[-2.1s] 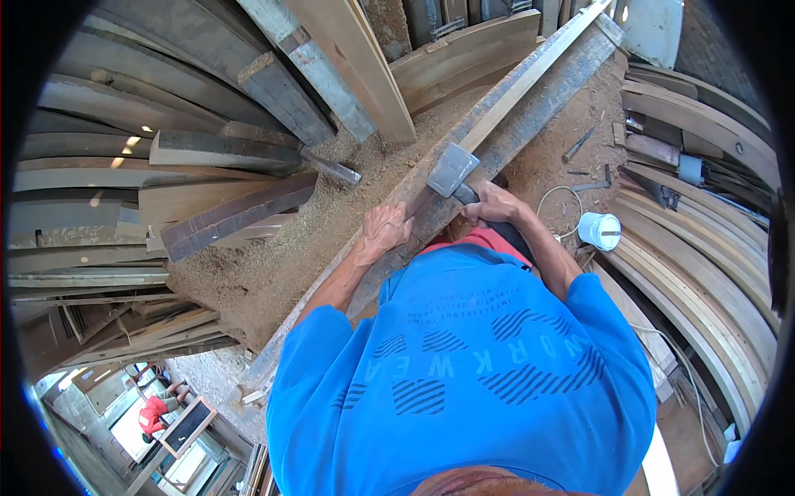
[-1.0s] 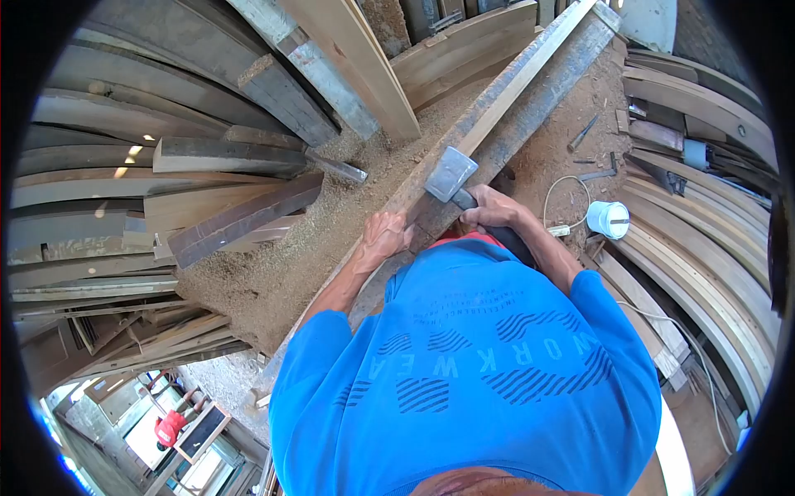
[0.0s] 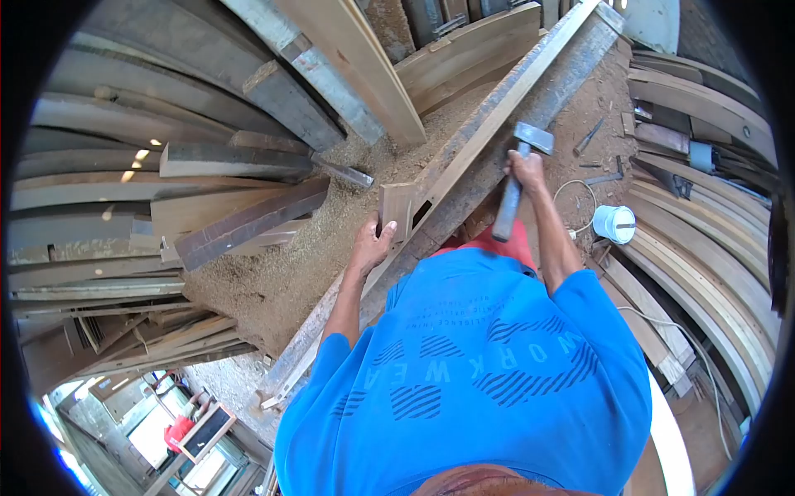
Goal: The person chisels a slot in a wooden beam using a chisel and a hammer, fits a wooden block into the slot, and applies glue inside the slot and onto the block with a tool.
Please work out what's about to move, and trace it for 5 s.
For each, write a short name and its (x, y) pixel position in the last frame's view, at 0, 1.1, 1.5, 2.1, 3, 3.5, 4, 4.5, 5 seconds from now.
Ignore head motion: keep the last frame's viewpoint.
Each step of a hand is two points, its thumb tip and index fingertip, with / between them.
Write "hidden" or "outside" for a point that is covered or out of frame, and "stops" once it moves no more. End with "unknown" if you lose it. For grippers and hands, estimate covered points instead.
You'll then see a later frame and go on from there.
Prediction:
metal-headed hammer: (523, 164) (501, 153) stops
small wooden block: (396, 207) (562, 100) (554, 99) (555, 92) stops
long slotted wooden beam: (435, 193) (441, 188) (421, 183) (446, 169) (484, 120) (463, 92) (465, 85) (463, 84) (461, 110)
flat glue spatula: (625, 226) (625, 226) (625, 226) (625, 226) (625, 226) (625, 226) (625, 236) (609, 247) (622, 250)
left hand: (392, 226)/(384, 221) (424, 233)/(404, 219) (409, 208)/(377, 194) (424, 207)/(397, 198) (498, 137)/(477, 113) (491, 132)/(475, 117) (487, 131)/(473, 111) (485, 132)/(472, 113) (500, 132)/(486, 118)
right hand: (509, 152)/(511, 161) (572, 103)/(571, 103) (563, 104)/(560, 104) (562, 92)/(573, 92) (602, 243)/(595, 249) (626, 225)/(625, 235) (622, 233)/(621, 237) (609, 237)/(610, 237) (626, 239)/(623, 240)

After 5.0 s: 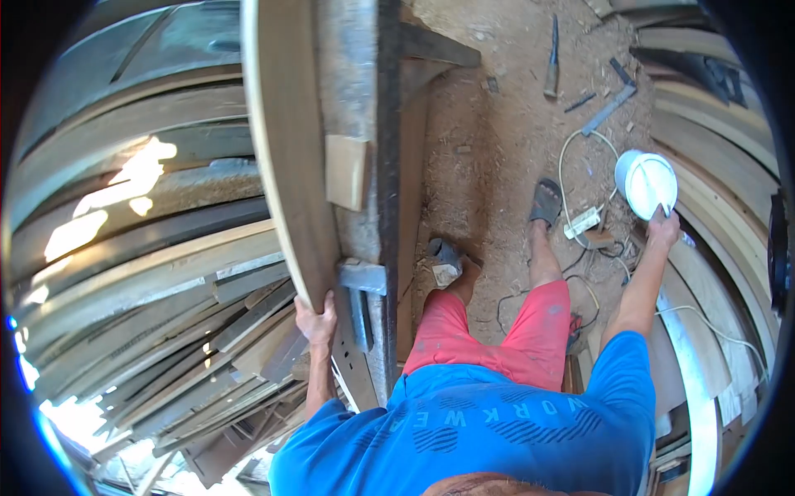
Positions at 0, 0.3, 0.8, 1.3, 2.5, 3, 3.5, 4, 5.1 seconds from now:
long slotted wooden beam: (313, 258) (349, 219) (408, 281) stops
white glue bucket: (643, 182) (623, 228) (301, 381) (215, 161) (267, 40) (248, 55) (218, 165) (189, 281) (287, 373)
round white bucket lid: (651, 187) (629, 228) (318, 413) (194, 169) (230, 59) (195, 26) outside outside outside
flat glue spatula: (667, 223) (677, 259) outside (76, 157) outside outside outside hidden (290, 354)
left hand: (330, 293)/(309, 292) (327, 299)/(301, 290) (294, 359)/(264, 320) (261, 177)/(247, 155) (206, 93)/(233, 91) (224, 88)/(228, 86) (207, 214)/(208, 170) (185, 317)/(177, 287) (283, 385)/(273, 377)
right hand: (669, 206)/(666, 204) (663, 235)/(663, 232) (314, 433)/(332, 442) (116, 191)/(122, 202) outside outside outside outside (301, 356)/(302, 351)

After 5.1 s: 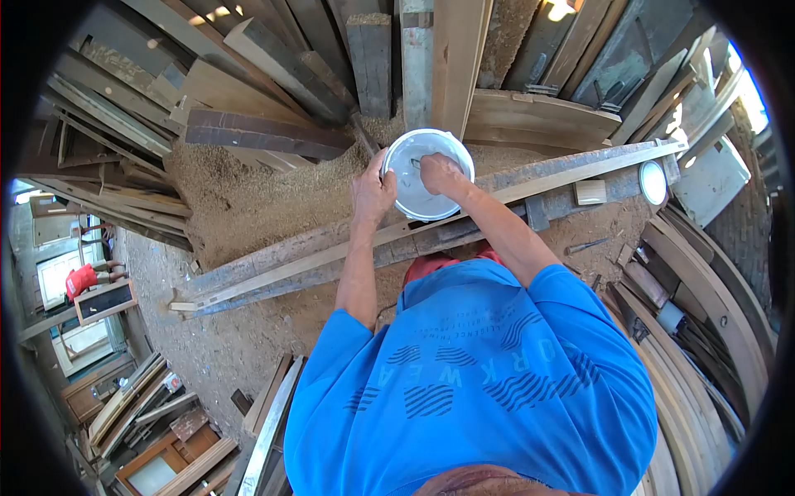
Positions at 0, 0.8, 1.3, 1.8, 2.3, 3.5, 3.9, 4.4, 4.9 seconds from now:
white glue bucket: (427, 175) (427, 168) (393, 170) (334, 182) (328, 192) (337, 192) stops
flat glue spatula: (420, 162) (399, 172) (385, 173) (440, 203) (426, 222) (414, 223) (432, 216) (422, 221) (428, 221)
left hand: (391, 170)/(386, 150) (391, 173)/(381, 156) (355, 170)/(350, 155) (311, 207)/(306, 208) (313, 219)/(306, 221) (320, 217)/(311, 216) stops
right hand: (433, 179)/(429, 176) (408, 176)/(399, 176) (403, 170)/(398, 170) (461, 205)/(453, 199) (444, 219)/(440, 218) (430, 224)/(432, 222) (451, 211)/(454, 210) (439, 218)/(442, 216) (445, 214)/(448, 213)

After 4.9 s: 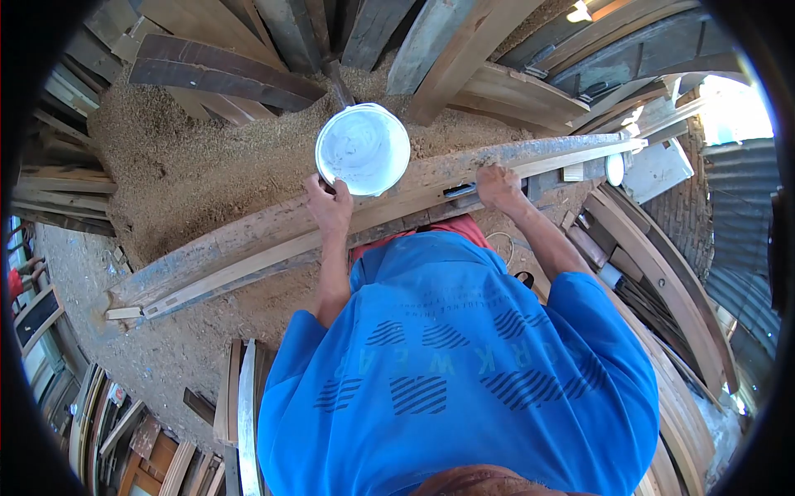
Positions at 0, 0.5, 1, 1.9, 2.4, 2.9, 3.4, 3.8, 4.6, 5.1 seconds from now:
flat glue spatula: (466, 190) (453, 193) (456, 191) (369, 155) (339, 138) (341, 160) (354, 152) (371, 149) (487, 196) (457, 194)
left hand: (338, 178)/(322, 175) (340, 178)/(325, 173) (342, 179)/(328, 175) (343, 179)/(329, 160) stops
right hand: (489, 184)/(487, 184) (469, 193)/(465, 189) (483, 191)/(479, 185) (392, 167)/(384, 155) (352, 154)/(345, 145) (341, 164)/(341, 165) (354, 154)/(347, 154) (385, 162)/(377, 153) (504, 201)/(495, 195) (478, 203)/(471, 197)

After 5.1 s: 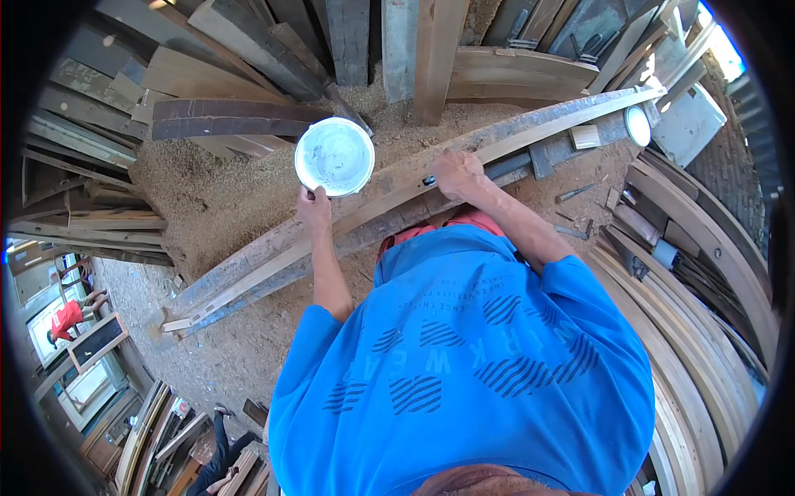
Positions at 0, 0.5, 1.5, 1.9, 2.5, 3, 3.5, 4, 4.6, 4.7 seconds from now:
flat glue spatula: (432, 181) (433, 180) (453, 168) (450, 175) (431, 179) (424, 181) (450, 175) (467, 168) (348, 162) (338, 167)
right hand: (455, 185)/(450, 181) (454, 182)/(449, 176) (472, 172)/(474, 172) (472, 174)/(471, 175) (449, 177)/(451, 176) (449, 181)/(446, 180) (471, 167)/(471, 165) (487, 166)/(483, 163) (380, 164)/(367, 158) (364, 170)/(355, 164)

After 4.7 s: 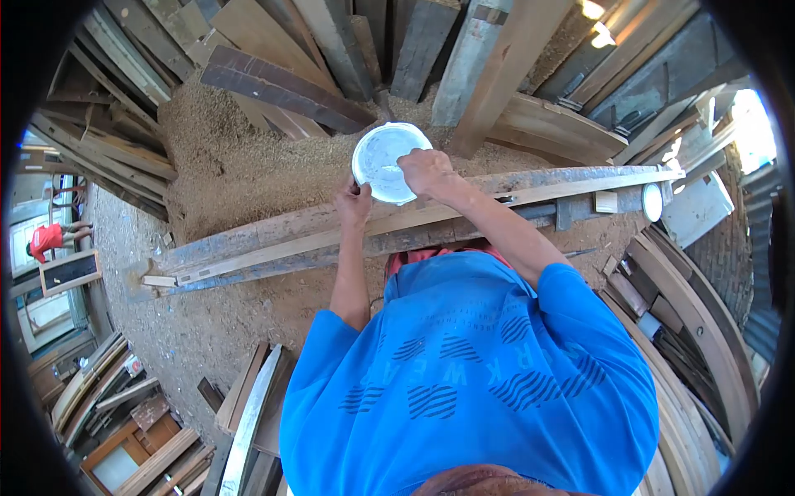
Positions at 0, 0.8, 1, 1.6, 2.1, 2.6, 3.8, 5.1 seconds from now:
flat glue spatula: (394, 167) (383, 148) (381, 145) (380, 172) (384, 160) (483, 166) (514, 188) (489, 203)
right hand: (419, 177)/(410, 170) (391, 161)/(389, 155) (387, 156)/(385, 151) (383, 177)/(381, 180) (389, 164)/(380, 162) (506, 173)/(496, 165) (538, 185)/(524, 182) (509, 209)/(509, 208)

